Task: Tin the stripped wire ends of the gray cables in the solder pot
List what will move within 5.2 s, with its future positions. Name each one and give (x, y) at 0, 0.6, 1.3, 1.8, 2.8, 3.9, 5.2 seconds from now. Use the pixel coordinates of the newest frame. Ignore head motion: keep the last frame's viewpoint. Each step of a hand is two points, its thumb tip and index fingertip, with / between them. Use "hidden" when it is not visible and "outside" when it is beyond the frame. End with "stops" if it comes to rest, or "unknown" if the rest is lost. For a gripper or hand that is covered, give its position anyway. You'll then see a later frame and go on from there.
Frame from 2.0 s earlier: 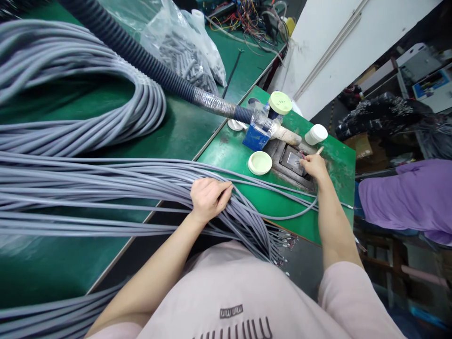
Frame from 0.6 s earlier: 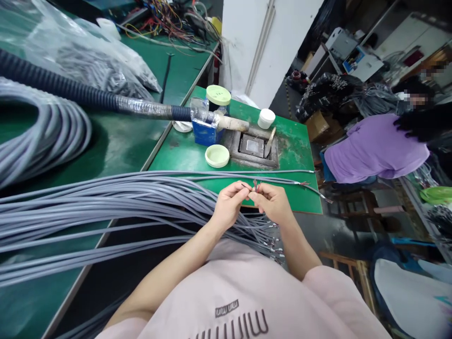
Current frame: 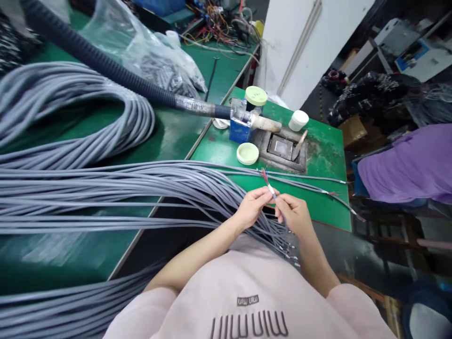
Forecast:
gray cable with stripped ends: (275, 198) (278, 222) (268, 222) (289, 226) (291, 162) hidden (273, 236)
left hand: (273, 194)/(278, 194) (281, 209)/(281, 206) (266, 199)/(270, 198) (258, 188)/(264, 186) (234, 183)/(238, 179) (235, 183)/(238, 176) (259, 197)/(264, 207)
right hand: (277, 199)/(274, 209) (277, 186)/(276, 193) (277, 193)/(269, 190) (265, 193)/(258, 184) (248, 129)/(247, 135) unknown

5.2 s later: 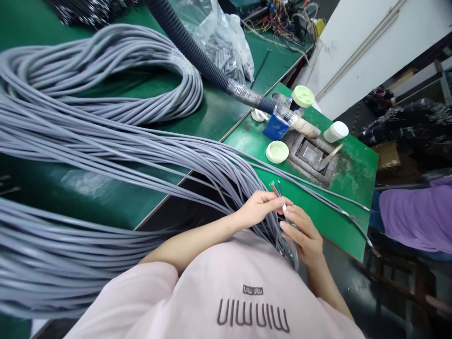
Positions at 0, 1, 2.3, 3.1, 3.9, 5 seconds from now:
gray cable with stripped ends: (292, 243) (293, 242) (291, 244) (295, 241) (296, 243) (316, 221)
left hand: (288, 200)/(287, 211) (293, 207)/(283, 221) (286, 202)/(283, 200) (286, 199)/(283, 200) (287, 194)/(284, 194) (270, 182)/(271, 181)
right hand: (285, 234)/(283, 228) (290, 226)/(279, 232) (288, 219)/(279, 237) (294, 211)/(288, 232) (293, 214)/(285, 232) (291, 158)/(294, 164)

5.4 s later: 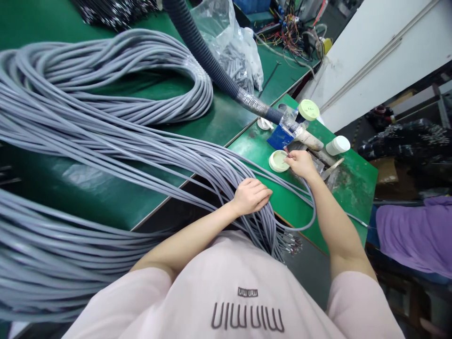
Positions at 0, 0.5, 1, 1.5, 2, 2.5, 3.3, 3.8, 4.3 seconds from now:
gray cable with stripped ends: (311, 222) (311, 221) (319, 220) (316, 219) (321, 229) (323, 250) (322, 259) (316, 309) hidden
gray cable with stripped ends: (324, 212) (324, 212) (324, 212) (324, 212) (324, 212) (324, 212) (324, 212) (324, 212) (335, 220)
left hand: (269, 196)/(272, 193) (268, 196)/(272, 193) (268, 196)/(271, 194) (268, 196)/(271, 194) (268, 196)/(271, 194) (267, 197)/(271, 195) (267, 197)/(269, 195) (275, 197)/(275, 195) (297, 197)/(296, 195)
right hand: (285, 159)/(287, 163) (285, 159)/(286, 161) (318, 167)/(324, 173) (316, 168)/(321, 173) (319, 170)/(321, 175) (316, 191)/(317, 195) (334, 198)/(314, 206) (353, 275)/(342, 282) (306, 256)/(295, 248)

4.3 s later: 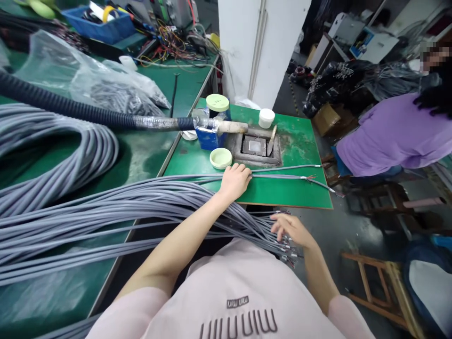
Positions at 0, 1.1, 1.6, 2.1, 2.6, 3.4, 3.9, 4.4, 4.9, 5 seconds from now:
gray cable with stripped ends: (275, 176) (222, 210) (221, 211) (232, 221) (223, 217) (205, 223) (206, 224) (198, 224) (232, 191) (234, 188)
left hand: (250, 177)/(250, 176) (241, 193)/(238, 188) (236, 194)/(233, 193) (243, 208)/(247, 207) (242, 195)/(242, 196) (232, 192)/(233, 193) (236, 196)/(234, 199) (226, 190)/(228, 196) (221, 188)/(222, 187) (222, 189)/(223, 188)
right hand: (281, 217)/(273, 217) (243, 211)/(243, 218) (242, 211)/(239, 218) (246, 198)/(242, 207) (245, 194)/(245, 197) (238, 192)/(239, 197) (237, 192)/(239, 196) (232, 196)/(236, 200) (224, 150)/(231, 153) (224, 150)/(230, 152)

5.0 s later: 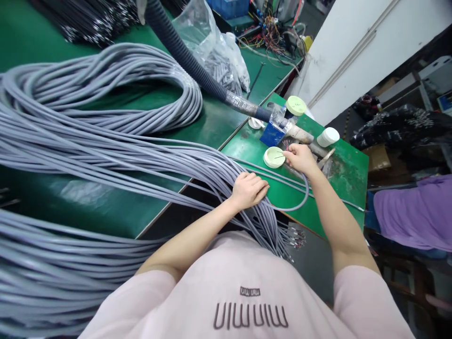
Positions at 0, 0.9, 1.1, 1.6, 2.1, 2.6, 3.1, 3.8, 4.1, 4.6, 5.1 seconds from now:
gray cable with stripped ends: (302, 202) (307, 198) (315, 198) (313, 191) (311, 192) (311, 192) (320, 219) (308, 237) (304, 235) (291, 245) (278, 241)
left hand: (268, 188)/(268, 187) (266, 189)/(267, 187) (265, 190)/(268, 188) (265, 189)/(267, 187) (265, 189)/(267, 186) (265, 189)/(267, 187) (270, 188)/(270, 187) (300, 205)/(300, 204) (299, 205)/(301, 198) (303, 228)/(303, 232) (286, 222)/(289, 229)
right hand: (283, 153)/(288, 158) (289, 154)/(295, 159) (308, 156)/(314, 162) (311, 158)/(315, 163) (311, 159)/(314, 163) (312, 159)/(315, 163) (316, 175)/(317, 183) (304, 205)/(302, 193) (303, 208)/(307, 190) (300, 197)/(297, 203) (291, 205)/(287, 203)

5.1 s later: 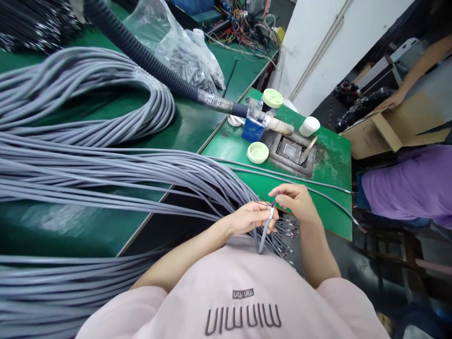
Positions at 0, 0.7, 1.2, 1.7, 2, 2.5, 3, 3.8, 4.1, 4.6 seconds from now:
gray cable with stripped ends: (265, 234) (255, 226) (309, 191) (296, 162) (293, 160) (293, 161) (288, 156) (298, 165) (312, 159) (313, 154)
left hand: (271, 213)/(276, 219) (255, 195)/(262, 198) (255, 184)/(259, 182) (244, 182)/(247, 176) (243, 181)/(247, 176) (244, 182)/(247, 177) (244, 182)/(248, 176) (243, 182)/(248, 177) (242, 182)/(245, 174) (243, 182)/(245, 173)
right hand: (275, 196)/(271, 195) (273, 203)/(268, 197) (296, 160)/(290, 154) (276, 132)/(272, 134) (271, 131)/(269, 134) (271, 133)/(268, 137) (266, 128)/(266, 134) (279, 136)/(275, 137) (306, 135)/(302, 135) (314, 137)/(311, 137)

